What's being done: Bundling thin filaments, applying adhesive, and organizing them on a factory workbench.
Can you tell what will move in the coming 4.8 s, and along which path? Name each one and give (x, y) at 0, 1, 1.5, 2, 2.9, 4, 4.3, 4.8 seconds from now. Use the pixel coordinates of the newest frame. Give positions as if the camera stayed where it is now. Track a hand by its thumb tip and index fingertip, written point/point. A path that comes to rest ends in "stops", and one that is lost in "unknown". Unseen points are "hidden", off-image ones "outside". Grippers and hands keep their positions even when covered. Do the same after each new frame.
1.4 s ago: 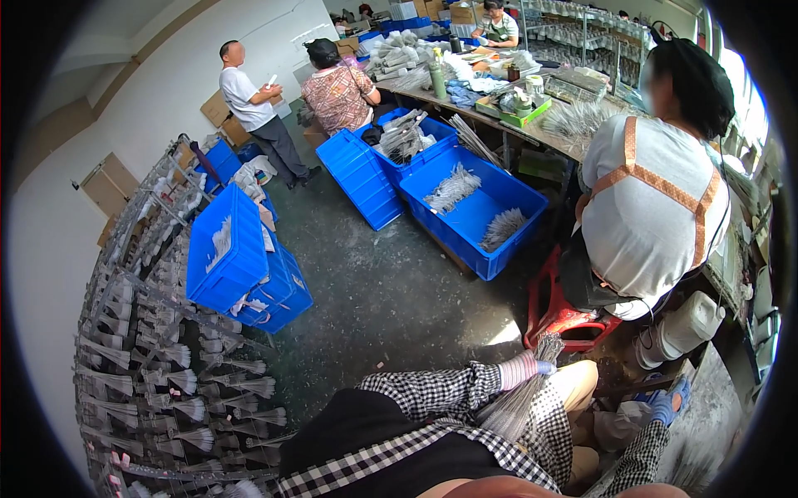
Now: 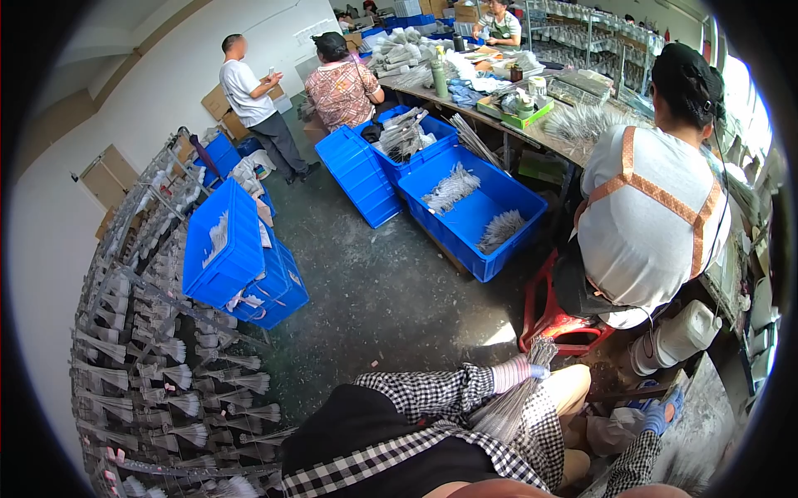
bundle of thin gray filaments: (515, 397) (520, 400) (521, 401) (516, 402) outside outside outside outside
left hand: (549, 375)/(548, 372) (552, 380)/(552, 377) (552, 383)/(552, 382) (550, 383)/(550, 382) outside outside outside outside
right hand: (663, 403)/(682, 386) (664, 406)/(681, 388) (661, 409)/(680, 390) (664, 405)/(681, 387) outside outside outside outside

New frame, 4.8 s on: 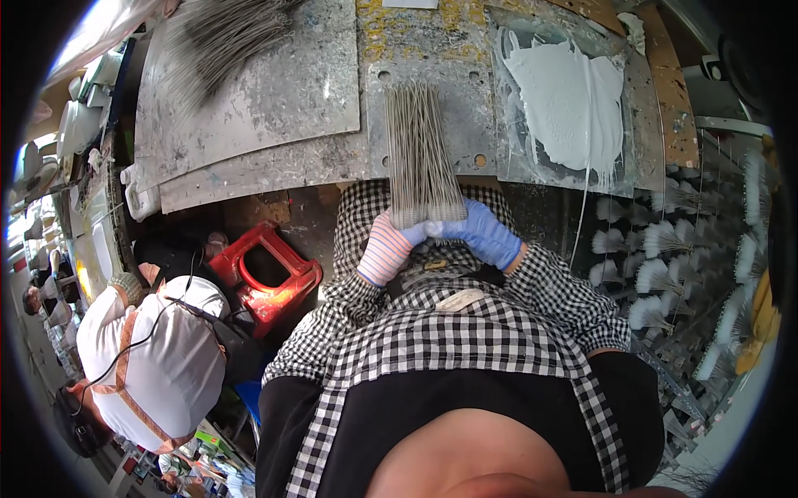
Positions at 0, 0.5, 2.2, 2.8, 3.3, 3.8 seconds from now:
bundle of thin gray filaments: (421, 156) (426, 159) (413, 153) (425, 153) (397, 210) (446, 70)
left hand: (428, 224)/(428, 208) (396, 246)/(400, 247) (432, 216)/(454, 206) (470, 273)/(450, 207) (397, 246)/(419, 133) (472, 92)/(443, 50)
right hand: (430, 233)/(425, 210) (481, 235)/(471, 201) (428, 255)/(437, 191) (430, 272)/(423, 202) (430, 282)/(412, 259) (471, 124)/(470, 85)

